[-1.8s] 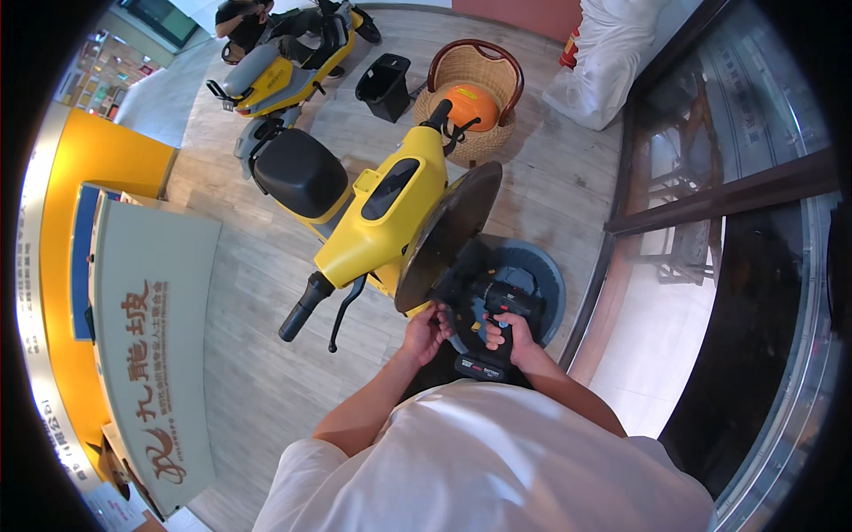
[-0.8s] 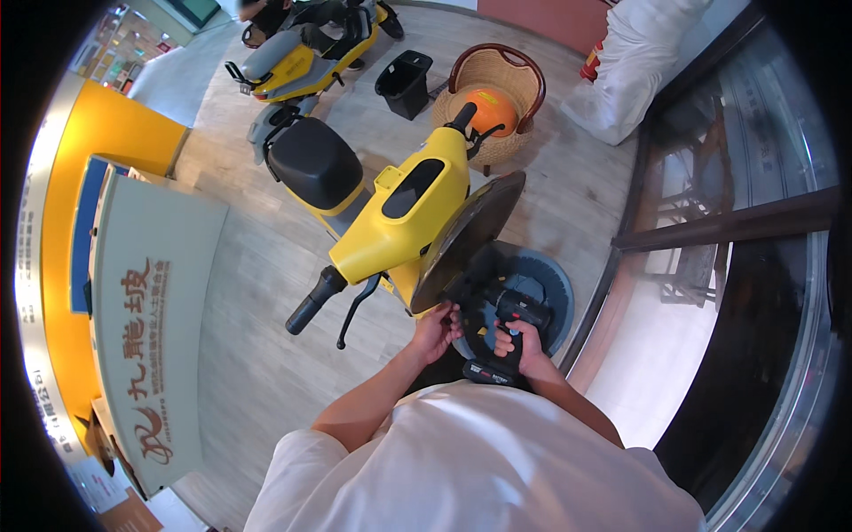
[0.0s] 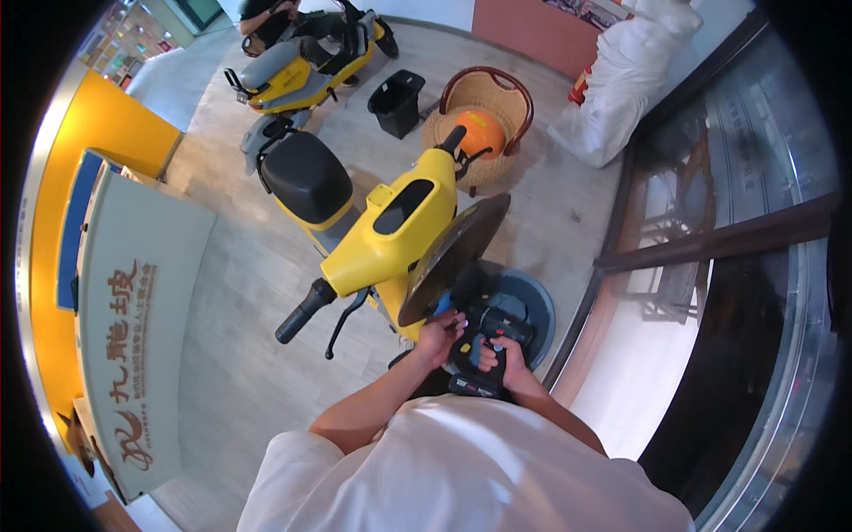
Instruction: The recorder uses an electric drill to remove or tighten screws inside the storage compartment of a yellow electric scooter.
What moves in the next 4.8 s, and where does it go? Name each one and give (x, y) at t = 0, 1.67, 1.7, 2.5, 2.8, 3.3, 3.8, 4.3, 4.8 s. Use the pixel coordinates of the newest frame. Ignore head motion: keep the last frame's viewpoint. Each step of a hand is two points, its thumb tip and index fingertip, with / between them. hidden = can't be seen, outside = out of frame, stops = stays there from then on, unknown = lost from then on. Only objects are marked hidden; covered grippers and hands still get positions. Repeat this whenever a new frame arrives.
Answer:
black cordless drill: (498, 343) (500, 341) (499, 341) (501, 343) (501, 343) (500, 344) (504, 345) (524, 340) (498, 345)
left hand: (452, 310)/(459, 306) (457, 296)/(465, 305) (456, 296)/(464, 304) (453, 292)/(461, 299) (450, 292)/(459, 298) (448, 291)/(459, 294) (452, 291)/(462, 291) (460, 329)/(466, 334) (421, 320)/(428, 332)
right hand: (496, 338)/(487, 340) (496, 337)/(486, 340) (497, 337)/(486, 340) (498, 338)/(488, 342) (496, 338)/(487, 341) (495, 337)/(485, 340) (501, 338)/(488, 340) (522, 334)/(509, 335) (497, 333)/(485, 335)

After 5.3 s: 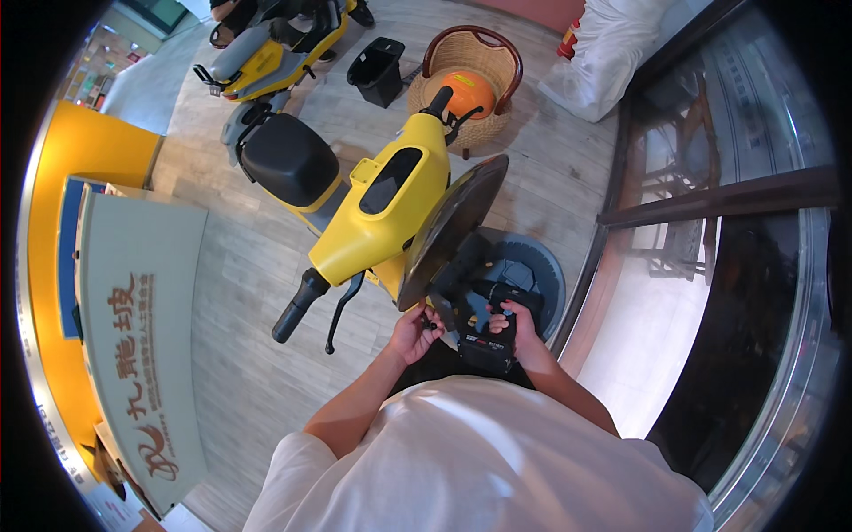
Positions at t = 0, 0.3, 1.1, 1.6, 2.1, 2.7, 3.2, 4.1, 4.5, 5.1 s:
left hand: (419, 299)/(427, 313) (421, 300)/(427, 312) (425, 302)/(430, 312) (427, 302)/(430, 312) (432, 302)/(426, 318) (432, 301)/(425, 317) (434, 299)/(426, 315) (437, 298)/(429, 314) (437, 298)/(430, 314) (443, 303)/(434, 321)

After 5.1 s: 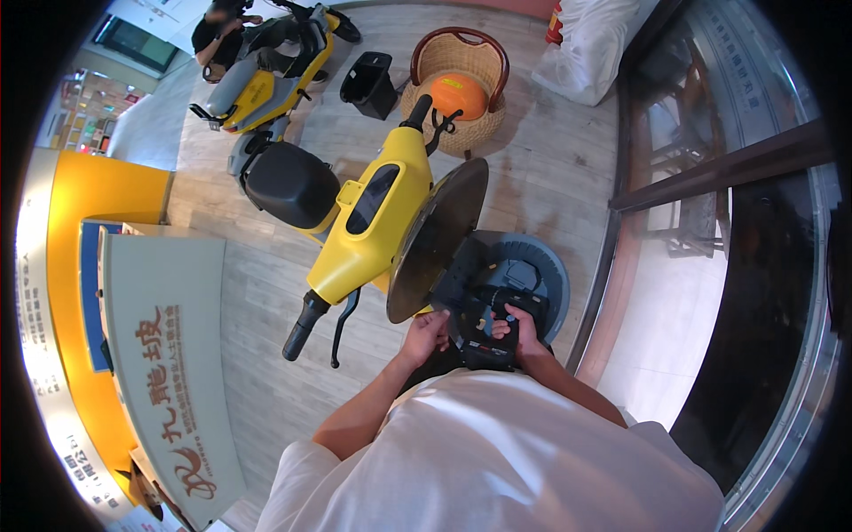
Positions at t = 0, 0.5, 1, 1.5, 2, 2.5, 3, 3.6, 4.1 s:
black cordless drill: (509, 318) (508, 319) (510, 319) (510, 320) (512, 320) (514, 321) (518, 320) (538, 319) (541, 327)
left hand: (446, 311)/(438, 330) (456, 315)/(447, 332) (455, 316)/(445, 329) (462, 299)/(464, 295) (461, 284)/(459, 286) (470, 297)/(467, 300) (476, 292)/(473, 294) (474, 292)/(470, 295) (462, 287)/(458, 287)
right hand: (507, 304)/(497, 314) (506, 304)/(500, 315) (508, 304)/(498, 314) (510, 304)/(499, 315) (511, 302)/(502, 316) (512, 303)/(496, 315) (514, 306)/(500, 314) (535, 309)/(523, 314) (538, 316)/(526, 317)

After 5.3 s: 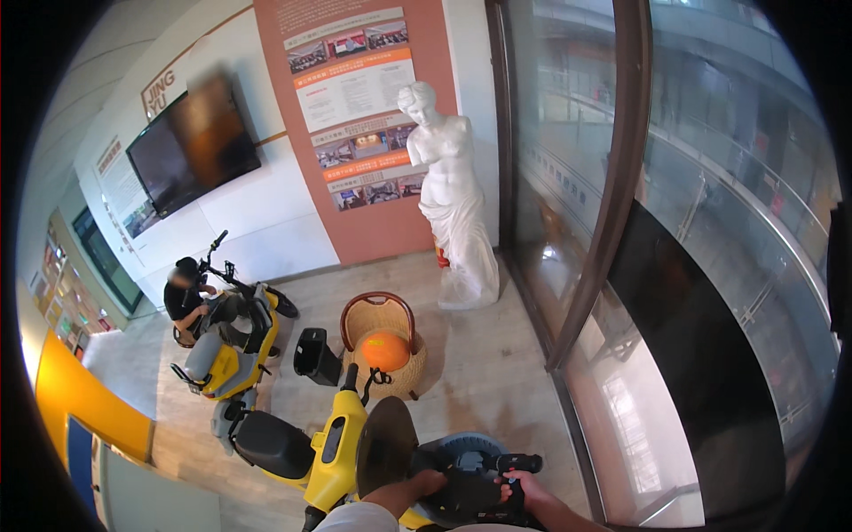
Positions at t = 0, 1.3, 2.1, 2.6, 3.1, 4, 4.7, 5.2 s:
black cordless drill: (514, 479) (516, 449) (517, 461) (519, 463) (517, 469) stops
left hand: (441, 486)/(439, 487) (442, 458)/(439, 459) (438, 478)/(435, 476) (449, 476)/(448, 476) (452, 484)/(450, 485) stops
right hand: (506, 475)/(498, 481) (508, 458)/(503, 468) (505, 467)/(501, 475) (515, 452)/(516, 461) (513, 469)/(513, 477) (506, 467)/(512, 475) (507, 468)/(507, 478) (507, 468)/(501, 475)

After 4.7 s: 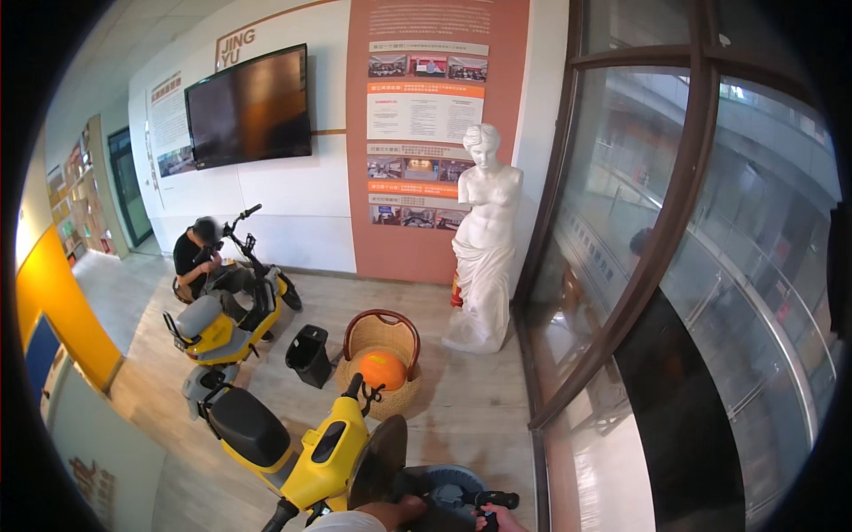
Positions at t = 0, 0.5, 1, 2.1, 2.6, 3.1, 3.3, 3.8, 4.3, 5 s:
black cordless drill: (493, 507) (492, 511) (494, 507) (498, 514) (492, 507) (490, 513) (487, 512) (499, 506) (476, 512) (457, 518)
left hand: (418, 510)/(414, 511) (423, 509)/(418, 510) (425, 503)/(420, 505) (426, 509)/(420, 511) (418, 508)/(413, 509) (416, 514)/(411, 513) (420, 508)/(416, 512) (422, 492)/(417, 500) (392, 503)/(398, 516) (390, 519)/(396, 527)
right hand: (486, 505)/(483, 514) (484, 505)/(476, 511) (487, 505)/(491, 514) (490, 511)/(480, 517) (491, 499)/(484, 506) (483, 508)/(473, 513) (480, 507)/(470, 513) (494, 497)/(484, 504) (470, 502)/(461, 508) (449, 508)/(443, 514)

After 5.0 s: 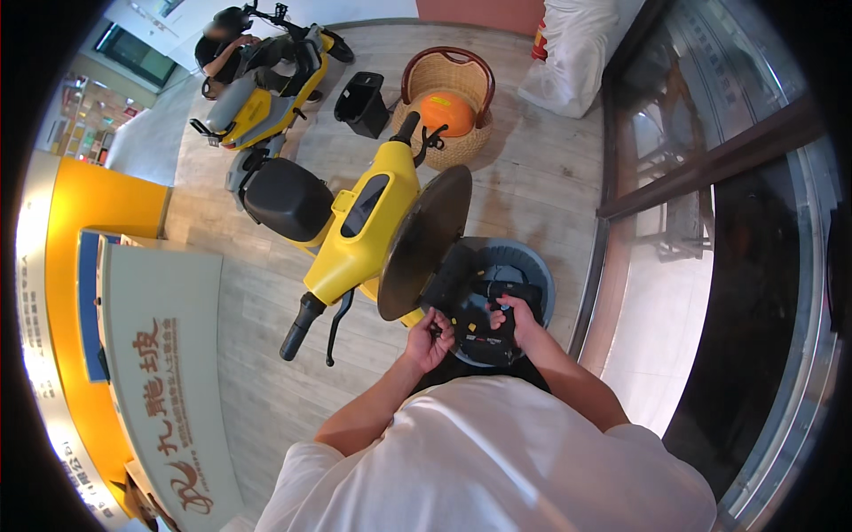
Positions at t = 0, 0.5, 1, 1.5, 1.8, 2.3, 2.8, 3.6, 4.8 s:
left hand: (431, 308)/(436, 321) (429, 310)/(436, 322) (429, 310)/(436, 321) (428, 309)/(434, 318) (422, 307)/(420, 321) (424, 312)/(421, 326) (439, 312)/(435, 329) (450, 302)/(445, 300) (451, 295)/(450, 300)

